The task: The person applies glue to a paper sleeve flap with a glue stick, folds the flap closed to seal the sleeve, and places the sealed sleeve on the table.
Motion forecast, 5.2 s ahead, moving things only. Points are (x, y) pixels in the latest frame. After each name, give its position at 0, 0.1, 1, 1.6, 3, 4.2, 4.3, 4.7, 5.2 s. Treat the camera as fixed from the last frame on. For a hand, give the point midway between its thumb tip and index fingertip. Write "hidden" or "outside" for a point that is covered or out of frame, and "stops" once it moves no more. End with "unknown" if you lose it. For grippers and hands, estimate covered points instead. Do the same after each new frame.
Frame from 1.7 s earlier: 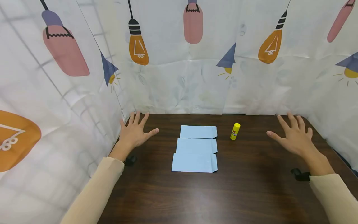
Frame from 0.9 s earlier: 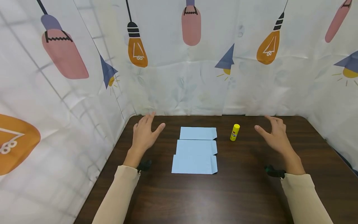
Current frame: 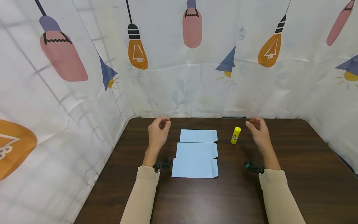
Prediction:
yellow glue stick: (235, 137) (235, 137) (235, 137) (235, 136) (233, 132) (219, 137) (217, 139) (214, 141) (212, 143)
yellow glue stick cap: (238, 130) (238, 130) (238, 130) (238, 130) (236, 123) (212, 133) (210, 135) (206, 139) (203, 141)
left hand: (164, 121) (165, 122) (180, 140) (184, 148) (184, 142) (188, 139) (188, 139) (190, 137) (196, 142)
right hand: (246, 120) (244, 121) (232, 131) (229, 137) (227, 131) (214, 140) (213, 141) (209, 144) (206, 145)

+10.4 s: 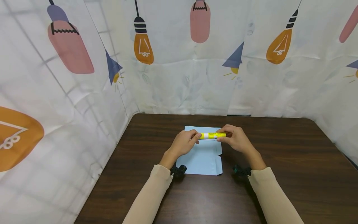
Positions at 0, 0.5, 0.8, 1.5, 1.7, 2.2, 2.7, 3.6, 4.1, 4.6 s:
yellow glue stick: (215, 136) (216, 134) (217, 135) (217, 134) (218, 133) (219, 131) stops
yellow glue stick cap: (201, 136) (201, 135) (200, 135) (197, 133) (197, 133) (194, 133) (186, 131) (172, 130) (169, 134) (169, 135)
left hand: (196, 138) (194, 137) (194, 137) (192, 135) (191, 135) (188, 135) (180, 133) (166, 131) (164, 135) (164, 135)
right hand: (212, 138) (214, 137) (214, 137) (215, 136) (216, 135) (218, 133) stops

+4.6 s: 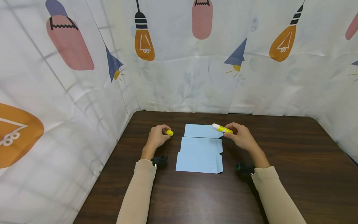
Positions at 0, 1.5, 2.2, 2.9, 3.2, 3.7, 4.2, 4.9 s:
yellow glue stick: (222, 129) (222, 126) (217, 126) (212, 130) (211, 132) (211, 134) (209, 132) (209, 131)
left hand: (165, 133) (164, 122) (185, 124) (199, 132) (201, 133) (202, 135) (200, 133) (201, 132)
right hand: (220, 132) (219, 131) (214, 131) (209, 134) (209, 136) (208, 137) (210, 135) (211, 133)

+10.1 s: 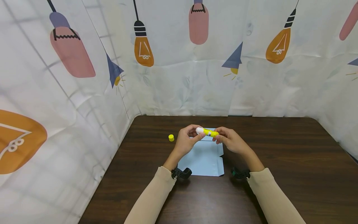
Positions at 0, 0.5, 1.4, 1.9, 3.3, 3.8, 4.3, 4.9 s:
right hand: (209, 136) (210, 134) (209, 136) (209, 134) (210, 133) (210, 133) (212, 131) (216, 129)

